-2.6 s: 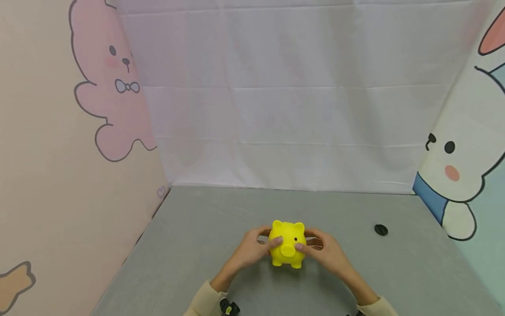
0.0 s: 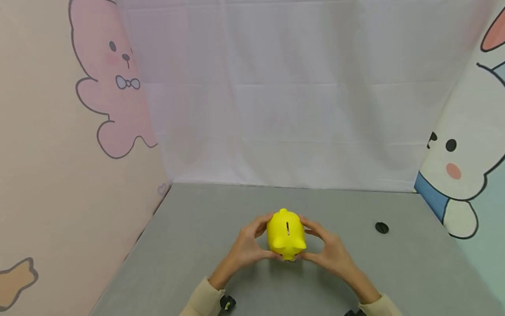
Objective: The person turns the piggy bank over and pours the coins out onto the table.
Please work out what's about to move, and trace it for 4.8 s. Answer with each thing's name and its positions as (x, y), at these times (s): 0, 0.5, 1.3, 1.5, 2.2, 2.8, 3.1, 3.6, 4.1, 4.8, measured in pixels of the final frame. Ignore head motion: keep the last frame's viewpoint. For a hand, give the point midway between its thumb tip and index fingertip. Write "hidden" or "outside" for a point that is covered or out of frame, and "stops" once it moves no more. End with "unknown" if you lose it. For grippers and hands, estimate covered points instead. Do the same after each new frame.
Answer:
yellow piggy bank: (286, 234) (287, 236) (290, 244) (287, 243) (286, 236) (289, 242) (289, 244) (287, 236) (286, 233) (289, 245)

